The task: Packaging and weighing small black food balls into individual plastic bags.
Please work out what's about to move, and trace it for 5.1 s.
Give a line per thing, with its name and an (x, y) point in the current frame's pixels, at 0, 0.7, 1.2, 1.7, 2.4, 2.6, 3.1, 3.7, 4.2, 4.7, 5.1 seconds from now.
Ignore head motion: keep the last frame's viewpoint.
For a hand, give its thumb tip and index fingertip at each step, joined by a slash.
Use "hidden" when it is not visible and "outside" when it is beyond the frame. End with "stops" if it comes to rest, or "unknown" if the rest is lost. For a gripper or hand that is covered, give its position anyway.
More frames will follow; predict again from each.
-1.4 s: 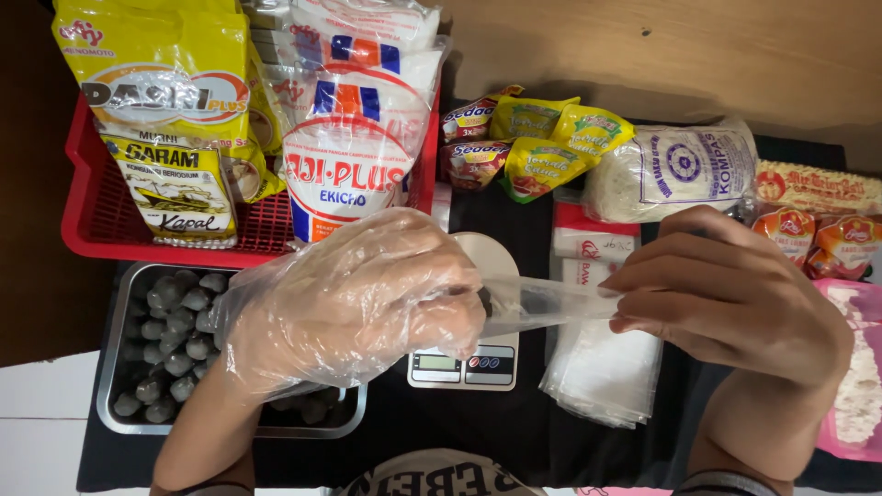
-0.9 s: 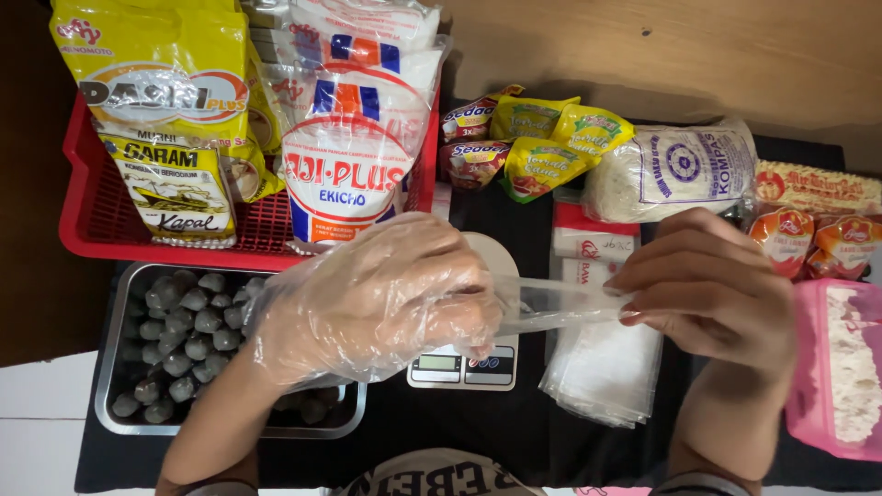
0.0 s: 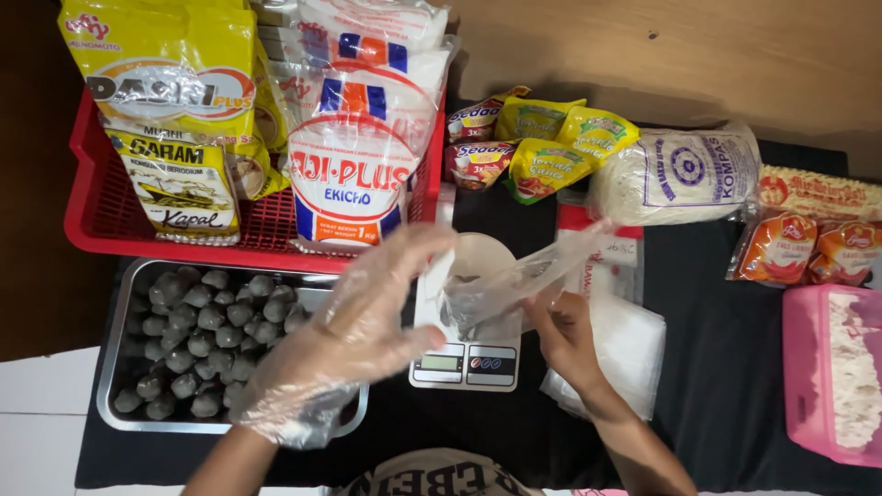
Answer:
clear plastic bag of black balls: (507, 287) (505, 291) (481, 297) (482, 299) (477, 302) (481, 304) (484, 303) (480, 300) (484, 311) (492, 308) (495, 296)
left hand: (444, 338)/(460, 237) (452, 305)/(464, 287) (435, 300)/(448, 297) (458, 376)/(448, 280) (455, 331)/(446, 296) (457, 340)/(445, 296) (461, 342)/(448, 296) (457, 334)/(455, 283) (455, 345)/(456, 281) (471, 344)/(462, 285) (482, 343)/(461, 281)
right hand: (527, 303)/(518, 319) (524, 316)/(519, 332) (525, 300)/(522, 344) (524, 308)/(526, 346) (518, 309)/(518, 340) (563, 308)/(548, 291) (496, 354)/(486, 259) (473, 326)/(479, 265) (514, 354)/(476, 276) (495, 352)/(485, 287) (496, 345)/(502, 285)

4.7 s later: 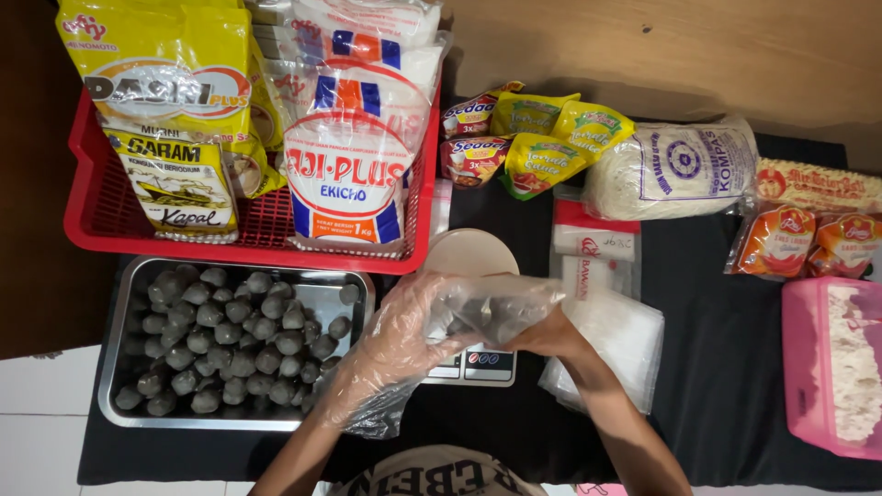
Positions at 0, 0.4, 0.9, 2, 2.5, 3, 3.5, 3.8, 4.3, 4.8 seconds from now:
clear plastic bag of black balls: (493, 309) (496, 296) (497, 296) (688, 244) (725, 236) (734, 232) stops
left hand: (472, 345)/(463, 286) (483, 344)/(462, 282) (487, 335)/(464, 294) (472, 342)/(470, 313) (471, 349)/(470, 324) (478, 355)/(472, 325) stops
right hand: (497, 352)/(487, 287) (498, 345)/(504, 285) (494, 345)/(500, 285) (682, 278)/(682, 246) (724, 259)/(726, 240) (734, 248)/(735, 234) (729, 244)/(730, 239) (728, 242)/(746, 243) (734, 246)/(782, 216) (737, 250)/(800, 214)

